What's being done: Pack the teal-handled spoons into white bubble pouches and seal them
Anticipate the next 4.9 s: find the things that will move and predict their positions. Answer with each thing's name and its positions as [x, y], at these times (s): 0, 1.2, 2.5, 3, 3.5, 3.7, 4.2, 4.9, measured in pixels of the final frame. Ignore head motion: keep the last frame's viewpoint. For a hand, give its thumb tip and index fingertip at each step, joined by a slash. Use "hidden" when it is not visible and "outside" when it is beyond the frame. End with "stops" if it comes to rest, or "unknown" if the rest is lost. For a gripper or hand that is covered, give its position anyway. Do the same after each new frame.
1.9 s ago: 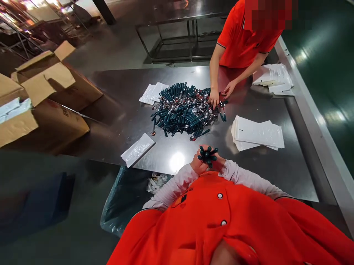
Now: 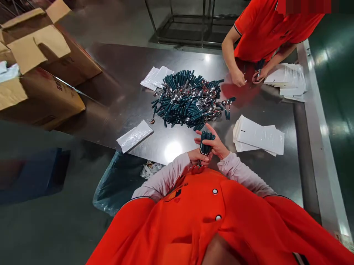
bunch of teal-handled spoons: [205, 147] [203, 139] [196, 141] [195, 131] [194, 138] hidden hidden hidden
white bubble pouch: [260, 136] [262, 137] [227, 137] [230, 152] [200, 156] [199, 161] [202, 156] [202, 153]
left hand: [207, 159]/[209, 157] [203, 143]/[200, 138] [199, 143]/[202, 133] [205, 135]/[204, 134] [203, 142]/[208, 124] [206, 146]/[207, 142] [194, 145]/[195, 146] [158, 119]/[160, 122]
right hand: [203, 141]/[206, 122] [242, 132]/[244, 129] [209, 142]/[207, 142] [210, 145]/[210, 136] [186, 152]/[186, 143] [189, 160]/[191, 154] [209, 149]/[204, 148] [209, 146]/[209, 149]

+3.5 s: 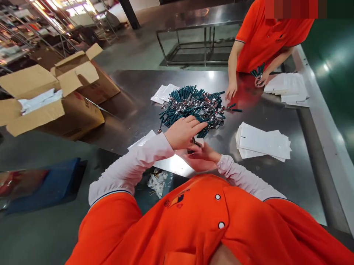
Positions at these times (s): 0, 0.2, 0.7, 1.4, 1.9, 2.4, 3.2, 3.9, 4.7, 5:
white bubble pouch: [200, 158] [199, 163] [203, 159] [204, 157] [204, 162] [204, 161] [152, 141] [146, 142] stops
left hand: [201, 144]/[206, 128] [205, 149]/[207, 146] [196, 150]/[197, 151] [164, 127]/[165, 129] [195, 150]/[198, 150] [202, 150]/[202, 153] [156, 144]/[147, 138] [148, 165]/[144, 164] [165, 162]/[166, 163] [166, 161]/[168, 162]
right hand: [187, 155]/[188, 147] [190, 162]/[192, 158] [210, 153]/[206, 153] [210, 150]/[211, 154] [216, 153]/[212, 151] [210, 150]/[208, 149] [201, 166]/[202, 166] [205, 126]/[200, 117] [204, 126]/[200, 121] [203, 124]/[199, 121]

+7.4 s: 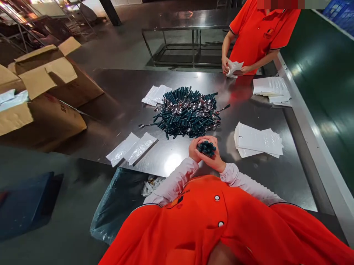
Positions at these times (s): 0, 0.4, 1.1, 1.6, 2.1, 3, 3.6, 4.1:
bunch of teal-handled spoons: [206, 149] [205, 153] [209, 150] [203, 151] [196, 153] [194, 159] [187, 156] [181, 141]
white bubble pouch: [259, 140] [259, 140] [256, 140] [223, 156] [223, 163] [220, 161] [214, 150] [212, 162]
left hand: [204, 145]/[203, 141] [204, 158]/[204, 151] [206, 154]/[204, 152] [199, 155]/[197, 153] [192, 156]/[190, 154] [195, 162]/[196, 152] [190, 159]/[189, 154] [188, 143]/[187, 145]
right hand: [197, 150]/[199, 144] [203, 148]/[201, 147] [233, 140]/[232, 141] [211, 156]/[214, 152] [203, 157]/[205, 156] [201, 160]/[200, 161] [193, 156]/[192, 157] [193, 158]/[191, 149]

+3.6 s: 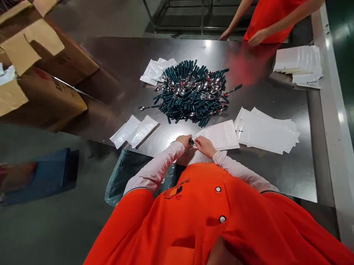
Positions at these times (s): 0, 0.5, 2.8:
bunch of teal-handled spoons: [189, 142] [182, 128] hidden
white bubble pouch: [217, 137] [216, 152] [195, 154]
left hand: [191, 145]/[191, 140] [190, 130]/[189, 131] [171, 148]/[170, 147]
right hand: [195, 142]/[194, 143] [195, 146]/[193, 136] [201, 144]/[199, 144]

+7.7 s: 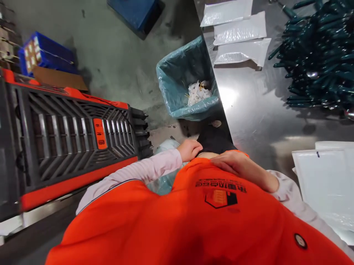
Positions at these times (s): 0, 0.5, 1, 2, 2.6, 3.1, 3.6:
left hand: [201, 148]/[201, 153] [201, 143]/[189, 147] [210, 132]/[203, 130] [257, 83]/[254, 88] [258, 77]/[254, 82] [255, 80]/[253, 84] [308, 73]/[300, 84]

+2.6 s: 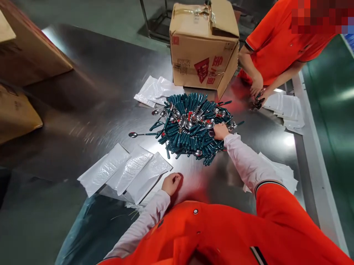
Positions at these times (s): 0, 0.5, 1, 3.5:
bunch of teal-handled spoons: [215, 132] [214, 130] hidden [234, 196]
left hand: [179, 177]/[180, 179] [180, 179]/[181, 181] [205, 176]/[206, 173] [227, 199]/[225, 188]

